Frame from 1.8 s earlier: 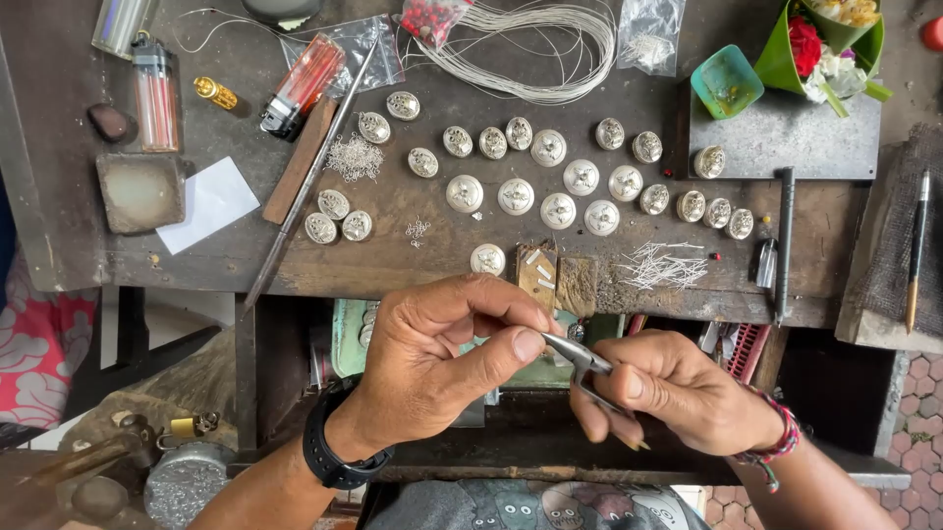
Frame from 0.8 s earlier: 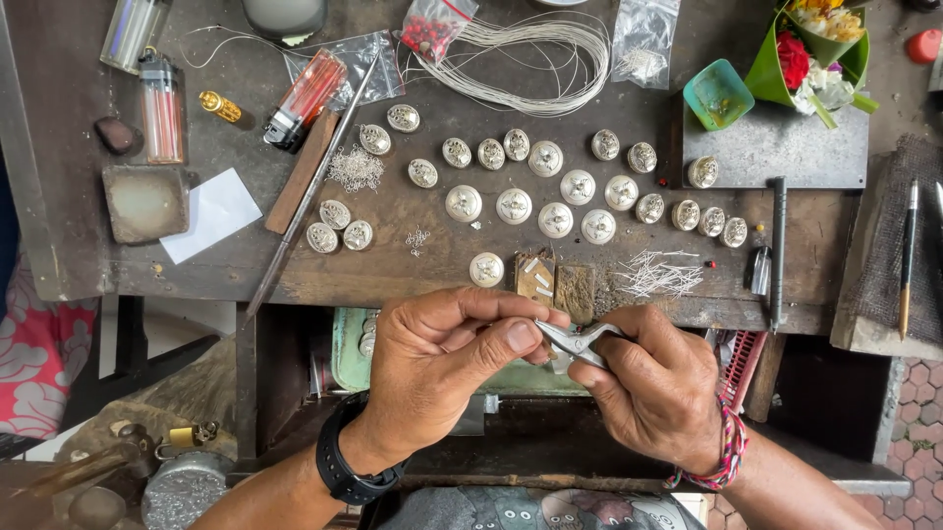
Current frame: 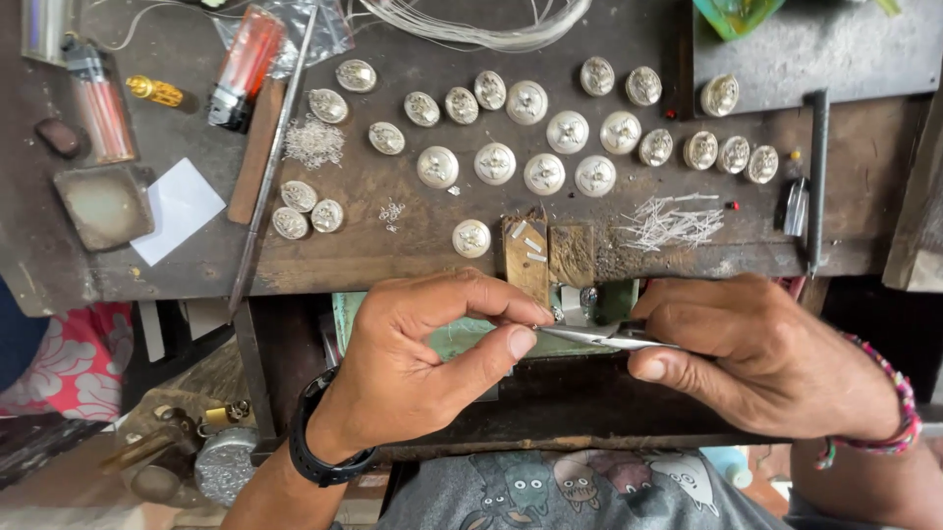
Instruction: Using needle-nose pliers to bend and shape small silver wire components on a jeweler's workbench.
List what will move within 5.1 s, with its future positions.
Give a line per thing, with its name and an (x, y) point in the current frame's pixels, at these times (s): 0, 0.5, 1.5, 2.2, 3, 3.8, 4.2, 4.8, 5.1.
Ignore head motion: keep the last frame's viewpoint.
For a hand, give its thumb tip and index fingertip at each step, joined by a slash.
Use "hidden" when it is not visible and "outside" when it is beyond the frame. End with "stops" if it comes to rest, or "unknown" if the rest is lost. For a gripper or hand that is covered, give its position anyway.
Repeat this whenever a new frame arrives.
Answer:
steel needle-nose pliers: (607, 340) (618, 337) (578, 341) (569, 339) (569, 339) (551, 350) (548, 350) (555, 348) (563, 351)
small silver wire piece: (536, 327) (544, 330) (514, 317) (508, 316) (507, 315) (488, 320) (488, 320) (494, 321) (496, 323)
left hand: (526, 329)/(538, 321) (529, 329)/(554, 323) (504, 334)/(520, 317) (489, 312)/(516, 308) (491, 317)/(517, 310) (462, 314)/(491, 314) (462, 313)/(491, 314) (471, 318)/(496, 316) (475, 328)/(484, 304)
right hand: (640, 368)/(685, 375) (660, 368)/(680, 376) (600, 372)/(616, 374) (590, 367)/(626, 378) (592, 368)/(615, 373) (589, 389)/(582, 412) (579, 381)/(563, 406) (587, 376)/(603, 408) (603, 373)/(634, 405)

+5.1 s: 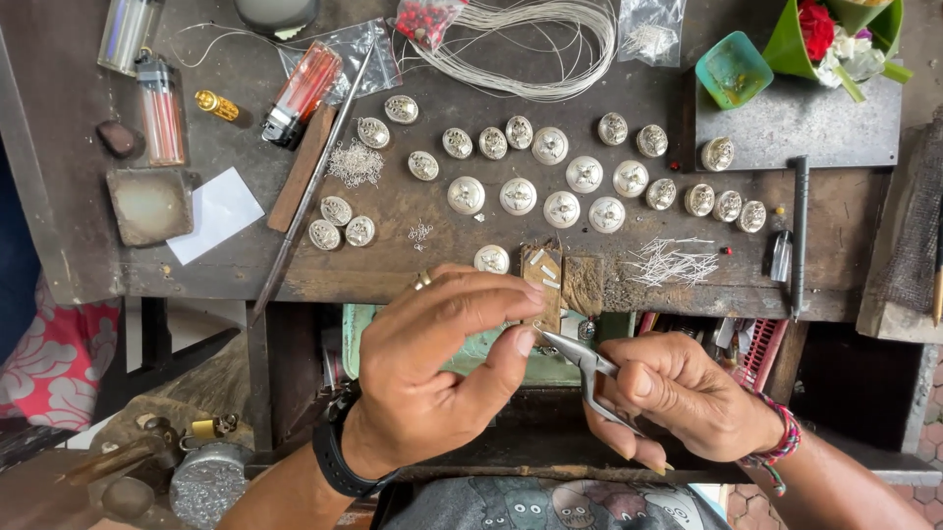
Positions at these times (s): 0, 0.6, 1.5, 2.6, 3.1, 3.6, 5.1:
steel needle-nose pliers: (588, 361) (581, 362) (568, 368) (558, 355) (566, 356) (677, 354) (591, 349)
small silver wire piece: (535, 328) (531, 334) (521, 331) (517, 323) (518, 323) (614, 364) (540, 316)
left hand: (526, 327)/(535, 306) (522, 326)/(526, 316) (506, 325)/(508, 315) (503, 313)/(514, 323) (498, 310)/(516, 320) (595, 363)/(599, 364) (543, 327)/(547, 294)
right hand: (628, 379)/(649, 415) (622, 383)/(642, 418) (586, 399)/(588, 423) (589, 380)/(594, 422) (602, 388)/(609, 424) (612, 376)/(675, 381) (615, 375)/(613, 380)

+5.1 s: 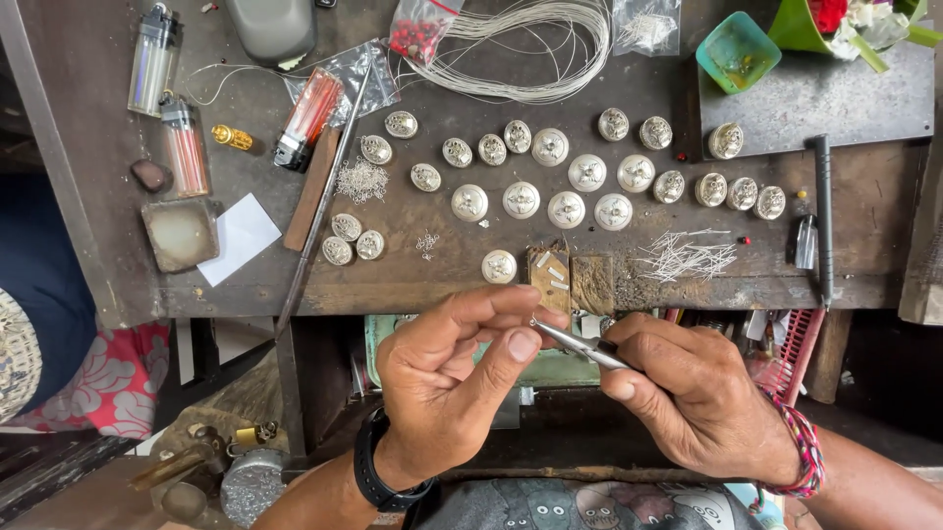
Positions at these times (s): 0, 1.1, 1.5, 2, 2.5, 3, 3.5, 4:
steel needle-nose pliers: (591, 352) (583, 353) (585, 342) (586, 345) (585, 349) (586, 351) (611, 364) (665, 362)
left hand: (529, 336)/(533, 301) (523, 336)/(517, 314) (514, 328)/(491, 301) (524, 330)/(492, 301) (523, 330)/(496, 299) (524, 331)/(491, 301) (420, 279)/(396, 262) (403, 261)/(398, 246)
right hand: (615, 379)/(617, 383) (597, 382)/(611, 369) (599, 374)/(612, 359) (602, 376)/(613, 364) (605, 377)/(613, 381) (605, 377)/(622, 391) (630, 407)/(638, 400) (680, 417)/(661, 388)

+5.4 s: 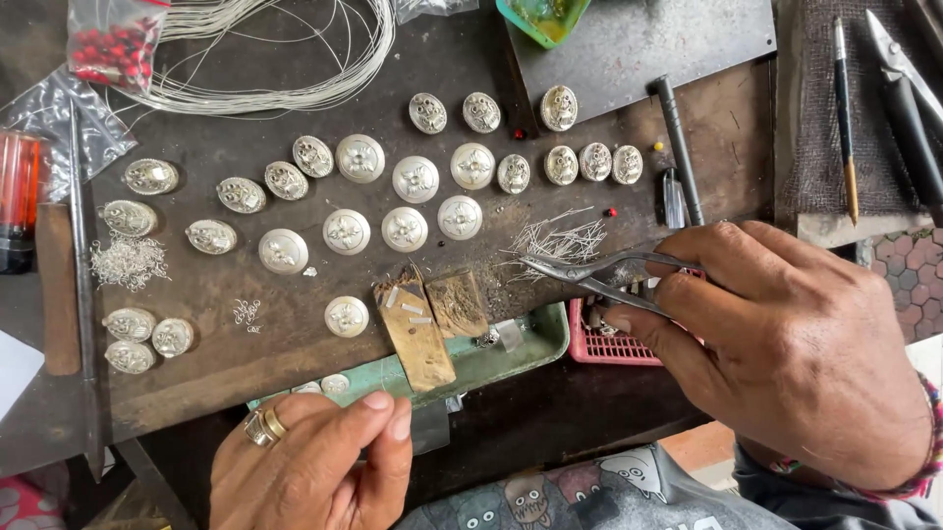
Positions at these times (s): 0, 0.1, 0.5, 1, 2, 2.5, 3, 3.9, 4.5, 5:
steel needle-nose pliers: (582, 275) (577, 272) (567, 277) (436, 416) (431, 402) (409, 467) (414, 466) (422, 436) (418, 462) (427, 421)
small silver wire piece: (520, 259) (511, 254) (498, 260) (355, 400) (340, 415) (322, 472) (325, 475) (333, 457) (335, 477) (336, 441)
left hand: (392, 398)/(375, 398) (393, 400)/(376, 398) (389, 404)/(368, 408) (370, 459)/(291, 407) (306, 467)/(321, 438) (269, 514)/(279, 494) (274, 525)/(285, 504) (275, 516)/(285, 496) (290, 521)/(296, 494) (285, 510)/(283, 487)
right hand: (619, 318)/(678, 320) (604, 318)/(675, 318) (610, 320)/(660, 316) (476, 460)/(484, 458) (452, 445)/(476, 399) (438, 504)/(493, 501) (439, 494)/(490, 499) (434, 485)/(456, 430) (439, 508)/(508, 496) (432, 466)/(461, 410)

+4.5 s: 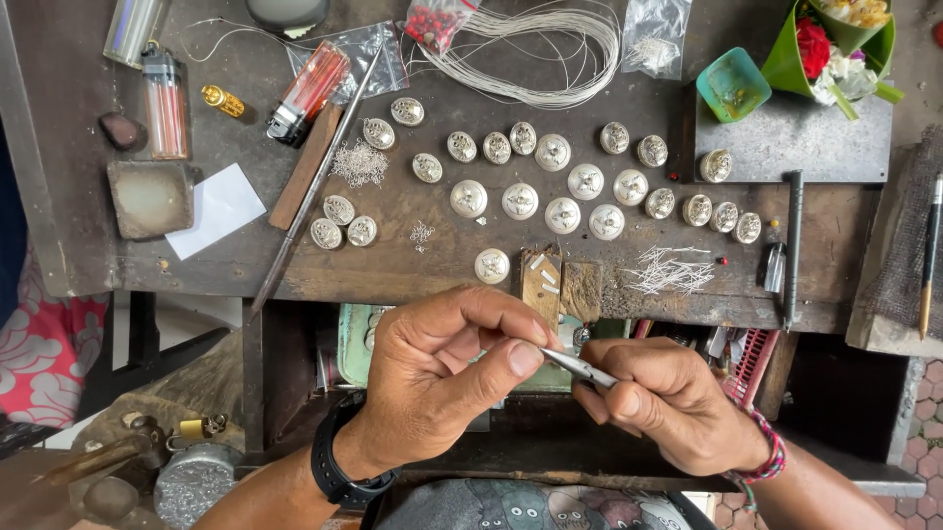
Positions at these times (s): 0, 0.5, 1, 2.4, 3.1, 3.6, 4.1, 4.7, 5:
steel needle-nose pliers: (586, 371) (579, 355) (591, 368) (615, 369) (628, 363) (605, 364) (595, 366) stops
small silver wire piece: (542, 349) (534, 332) (545, 345) (554, 359) (566, 349) (552, 342) (545, 341) stops
left hand: (534, 352)/(535, 339) (531, 344)/(530, 330) (541, 349)/(542, 337) (551, 360)/(567, 348) (557, 360)/(572, 342) (555, 352)/(564, 336) (532, 336)/(557, 331) stops
right hand: (620, 394)/(643, 425) (583, 385)/(603, 359) (625, 393)/(624, 431) (651, 398)/(671, 399) (673, 388)/(676, 401) (633, 389)/(639, 397) (623, 391)/(633, 401) (615, 394)/(624, 397) (615, 394)/(622, 395)

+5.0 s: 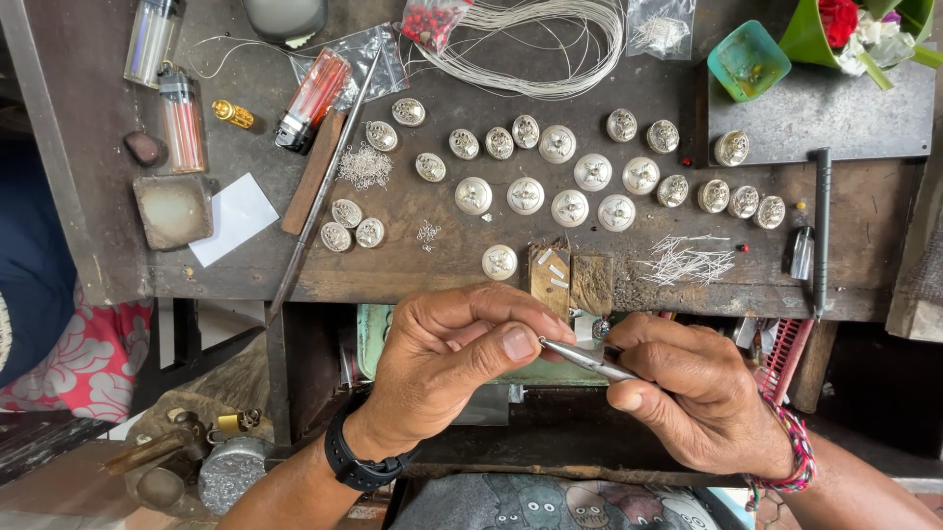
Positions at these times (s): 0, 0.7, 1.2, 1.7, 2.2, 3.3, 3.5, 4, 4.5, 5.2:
steel needle-nose pliers: (597, 362) (585, 348) (572, 365) (572, 362) (582, 369) (577, 366) (571, 366) (561, 370) (556, 366) (562, 372)
small silver wire piece: (542, 340) (529, 327) (521, 335) (521, 331) (524, 338) (522, 337) (520, 335) (518, 333) (512, 333) (511, 339)
left hand: (531, 339)/(553, 335) (519, 324)/(532, 322) (506, 322)/(526, 331) (509, 322)/(526, 327) (509, 320)/(517, 310) (502, 328)/(513, 319) (505, 328)/(508, 318) (504, 330)/(505, 318) (498, 319)/(514, 331) (498, 324)/(521, 331)
right hand: (621, 392)/(631, 392) (604, 380)/(615, 369) (606, 394)/(566, 426) (604, 390)/(591, 427) (625, 388)/(649, 436) (616, 393)/(638, 437) (607, 396)/(609, 448) (590, 403)/(598, 437) (592, 399)/(604, 433) (599, 409)/(586, 447)

